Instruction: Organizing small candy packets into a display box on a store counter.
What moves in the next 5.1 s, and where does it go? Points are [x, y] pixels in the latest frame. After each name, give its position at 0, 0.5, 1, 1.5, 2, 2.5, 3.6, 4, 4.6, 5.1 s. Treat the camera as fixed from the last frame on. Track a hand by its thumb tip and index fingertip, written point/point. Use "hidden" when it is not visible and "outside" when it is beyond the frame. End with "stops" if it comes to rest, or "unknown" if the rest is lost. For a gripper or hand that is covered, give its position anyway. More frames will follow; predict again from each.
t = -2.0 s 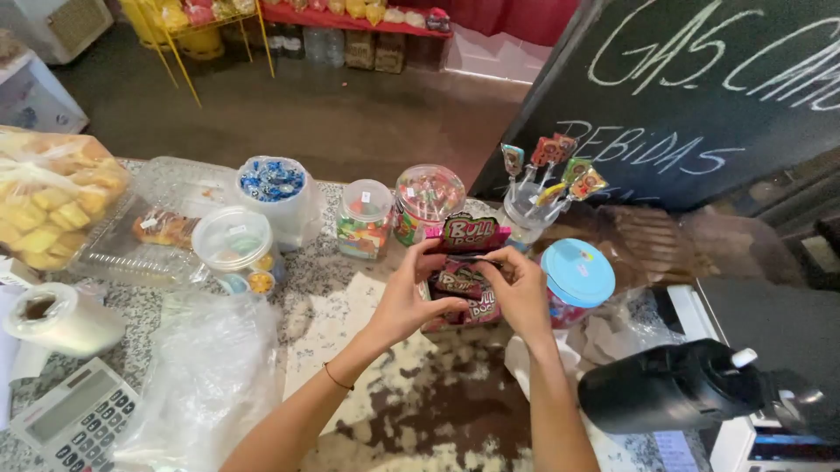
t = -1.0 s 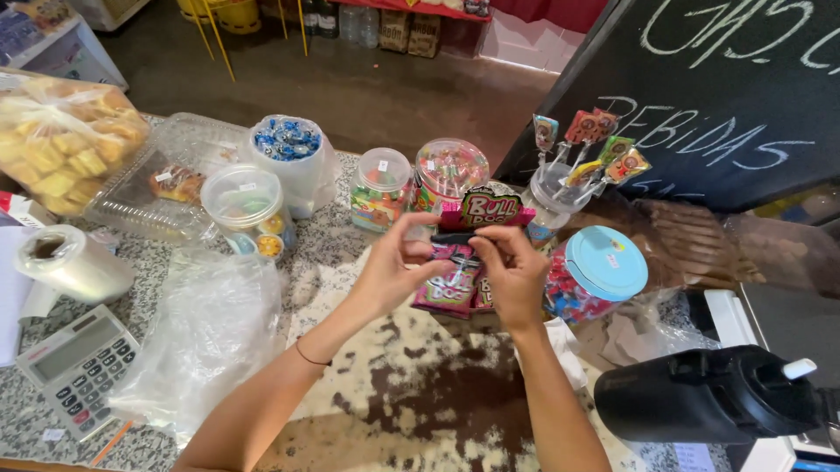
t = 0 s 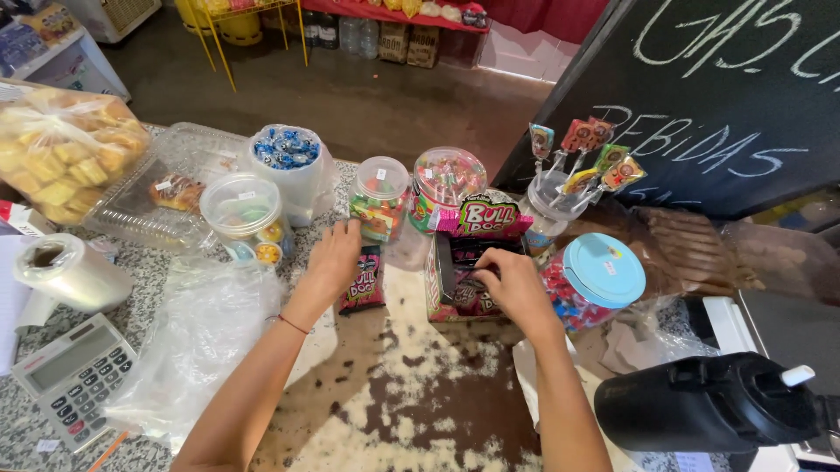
pink Bull Dog candy packet: [362, 279] [331, 273] stops
pink Bull Dog candy packet: [472, 291] [488, 260] [460, 267] [443, 248] [406, 270] [392, 272] [359, 272] stops
pink Bull Dog candy packet: hidden hidden hidden hidden hidden [482, 269] [383, 300] [345, 312] [332, 311] [332, 311]
left hand: [350, 260]/[352, 237] [409, 274]/[414, 253] [465, 288]/[457, 249] [438, 270]/[421, 226] [396, 295]/[398, 255] [386, 295]/[398, 279] [369, 307]/[380, 283] [331, 283]/[330, 271] [376, 303]/[387, 294] [460, 289]/[458, 250]
right hand: [476, 276]/[473, 270] [516, 236]/[515, 229] [496, 239]/[496, 227] [498, 240]/[510, 217] [484, 278]/[485, 265] [504, 265]/[495, 256] [478, 261]/[473, 254] [474, 281]/[470, 276] [512, 245]/[515, 238] [526, 239]/[528, 233]

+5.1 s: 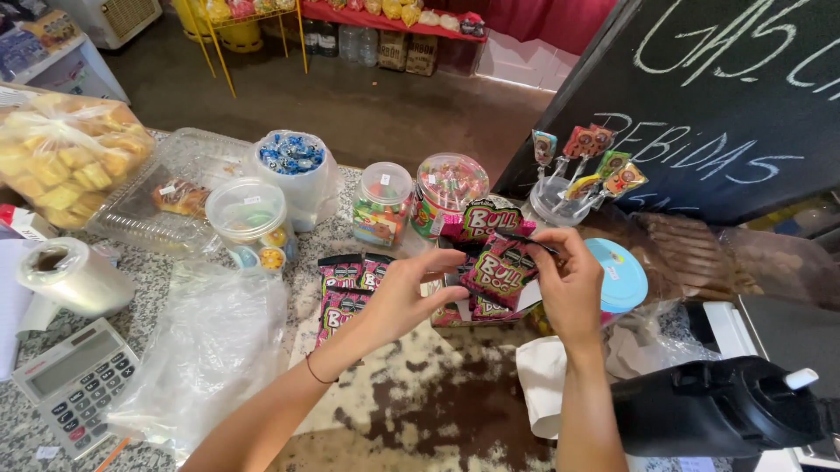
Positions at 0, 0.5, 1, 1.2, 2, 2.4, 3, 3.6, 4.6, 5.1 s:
pink Bull Dog candy packet: [499, 271] [471, 285] [389, 324] [389, 325] [354, 332] [342, 336] stops
pink Bull Dog candy packet: hidden hidden hidden hidden [481, 289] [503, 284] [514, 292] [407, 282] stops
pink Bull Dog candy packet: hidden hidden hidden hidden hidden hidden hidden [493, 287] [473, 302] [411, 284]
left hand: [468, 294]/[465, 254] [458, 292]/[451, 245] [376, 322]/[385, 289] [390, 311]/[395, 275] [381, 313]/[392, 305] [374, 335]/[402, 287] [459, 287]/[475, 286] [384, 290]/[395, 281] [467, 305]/[446, 292] [401, 275]/[398, 262]
right hand: [532, 245]/[534, 238] [501, 254]/[501, 244] [490, 277]/[488, 266] [489, 278]/[494, 274] [498, 280]/[496, 273] [516, 255]/[510, 252] [508, 258]/[496, 253] [506, 266]/[500, 261] [483, 260]/[476, 255] [492, 255]/[487, 249]

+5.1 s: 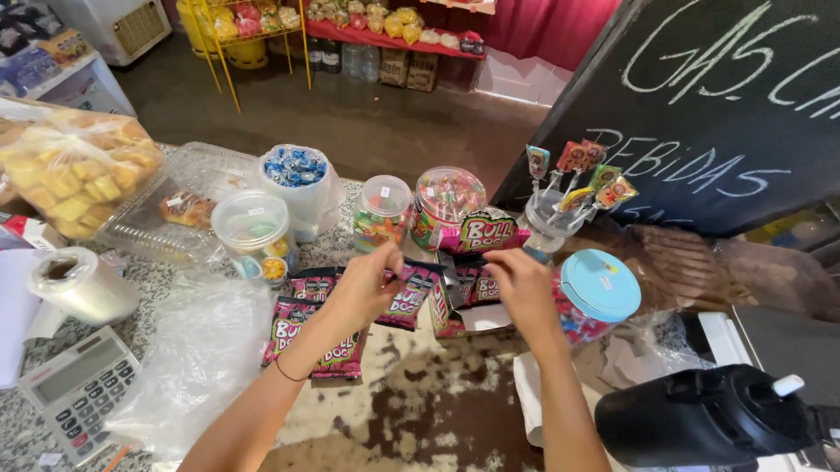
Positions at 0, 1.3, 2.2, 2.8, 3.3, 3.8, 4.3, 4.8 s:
pink Bull Dog candy packet: [408, 294] [389, 336] stops
pink Bull Dog candy packet: [484, 285] [499, 284] [408, 289] [378, 282] [378, 263] stops
pink Bull Dog candy packet: hidden hidden [485, 282] [485, 282] [481, 286] [496, 262] [473, 300] [468, 299]
left hand: [399, 285]/[396, 272] [416, 287]/[421, 281] [404, 292]/[422, 262] [368, 273]/[383, 254] [367, 262]/[385, 242] [398, 264]/[413, 247] [470, 318]/[449, 268] [457, 315]/[443, 299]
right hand: [487, 265]/[482, 260] [518, 254]/[516, 248] [503, 255]/[501, 250] [494, 272]/[488, 260] [494, 268]/[490, 271] [514, 250]/[510, 248] [497, 261]/[492, 258] [487, 259]/[487, 256]

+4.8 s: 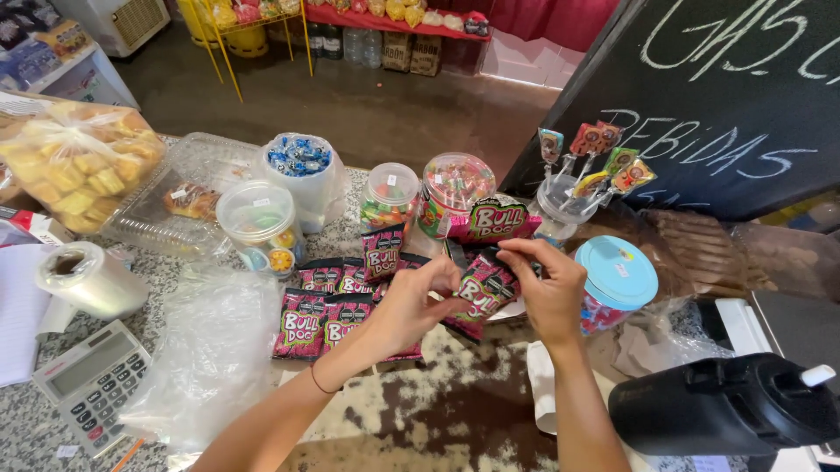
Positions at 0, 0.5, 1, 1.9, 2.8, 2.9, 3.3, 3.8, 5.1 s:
pink Bull Dog candy packet: [480, 291] [369, 236] [344, 261] [332, 257] stops
pink Bull Dog candy packet: hidden [492, 277] [486, 276] [504, 275] [438, 237] [420, 227] [397, 249] [376, 259] [369, 257]
pink Bull Dog candy packet: hidden hidden hidden hidden [505, 282] [505, 282] [494, 285] [498, 280] [491, 302]
left hand: [468, 306]/[453, 290] [349, 246]/[359, 237] [325, 266]/[326, 256] [461, 287]/[451, 269] [418, 255]/[427, 255] [400, 246]/[415, 242] [376, 261]/[391, 257] [348, 283]/[353, 282] [470, 306]/[447, 305]
right hand: [498, 249]/[498, 245] [495, 257]/[491, 243] [480, 260]/[479, 260] [537, 239]/[533, 234] [536, 232]/[526, 228] [523, 242]/[518, 233] [512, 279]/[502, 262] [515, 269]/[498, 258] [505, 256]/[503, 252]

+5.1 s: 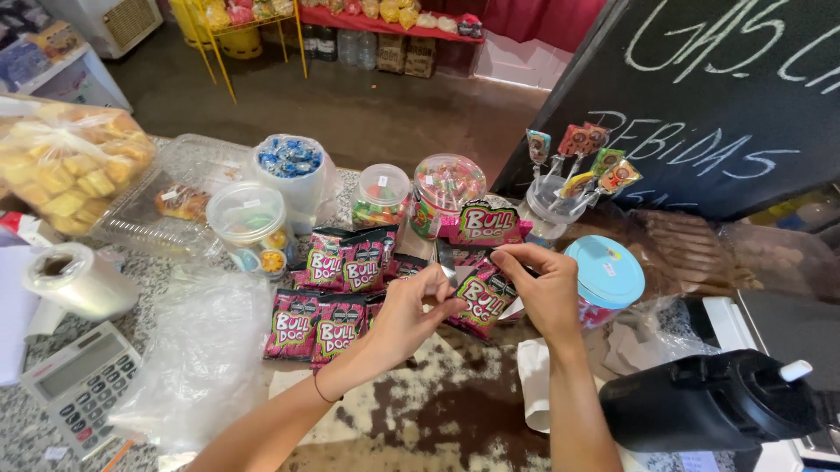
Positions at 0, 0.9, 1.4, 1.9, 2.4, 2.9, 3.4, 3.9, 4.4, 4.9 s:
pink Bull Dog candy packet: [480, 299] [351, 315] [351, 315] [351, 315] [351, 315] [351, 315] [351, 315] [351, 315] [351, 315] [357, 320]
Bull Dog cardboard display box: [479, 269] [479, 269] [488, 274] [480, 272] [492, 279] [496, 291] [495, 299] [494, 286] [482, 281] [482, 281]
white paper towel: [534, 383] [537, 363] [467, 221] [511, 268] [485, 291] [502, 306] [511, 319] [525, 340] [509, 343] [462, 309]
left hand: [460, 303]/[437, 302] [433, 283]/[412, 251] [444, 233]/[453, 235] [449, 236]/[457, 237] [451, 245]/[460, 243] [462, 261]/[470, 239] [455, 266]/[464, 249] [472, 251]/[467, 219] [349, 303]/[312, 296] [348, 292]/[339, 291]
right hand: [494, 254]/[492, 250] [532, 385]/[526, 356] [432, 290]/[441, 222] [454, 264]/[497, 229] [490, 304]/[477, 278] [490, 336]/[496, 334] [473, 368]/[452, 343] [530, 341]/[542, 297] [513, 340]/[529, 344] [465, 318]/[451, 307]

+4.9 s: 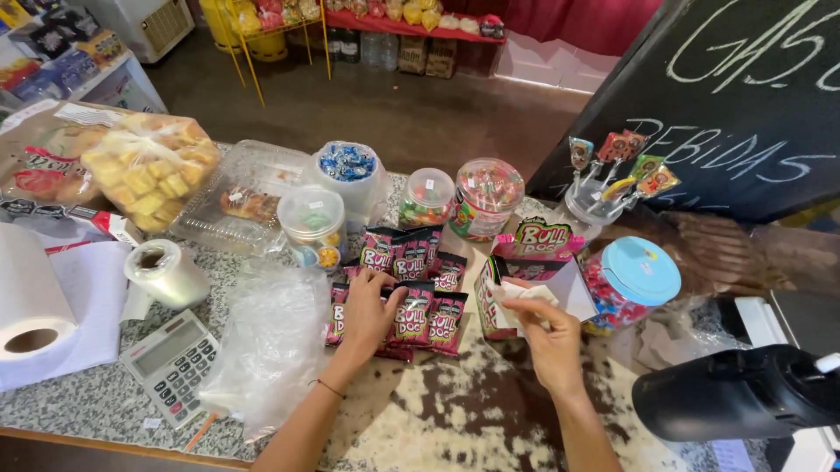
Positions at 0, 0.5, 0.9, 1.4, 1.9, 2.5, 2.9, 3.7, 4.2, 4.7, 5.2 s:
pink Bull Dog candy packet: [411, 313] [459, 240] [454, 241] [457, 254] [450, 265] [422, 234] [421, 236] [455, 237] [446, 225] [449, 232] [466, 260]
white paper towel: [522, 303] [495, 242] [515, 221] [480, 227] [459, 231] [432, 273] [476, 238] [491, 264] [451, 263] [499, 229] [493, 231]
left hand: [405, 288]/[395, 287] [450, 209]/[444, 215] [434, 206]/[436, 208] [447, 211]/[480, 209] [430, 207]/[474, 199] [391, 195]/[422, 184] [379, 197]/[411, 176] [427, 199]/[475, 192] [409, 196]/[450, 177] [412, 196]/[461, 189] [454, 209]/[494, 238]
right hand: [518, 312]/[507, 302] [459, 248]/[471, 222] [493, 240]/[501, 207] [444, 297]/[460, 218] [440, 308]/[449, 224] [433, 299]/[417, 284] [484, 269]/[469, 249] [466, 253]/[479, 242] [439, 290]/[422, 258] [500, 251]/[491, 221] [493, 248]/[480, 211]

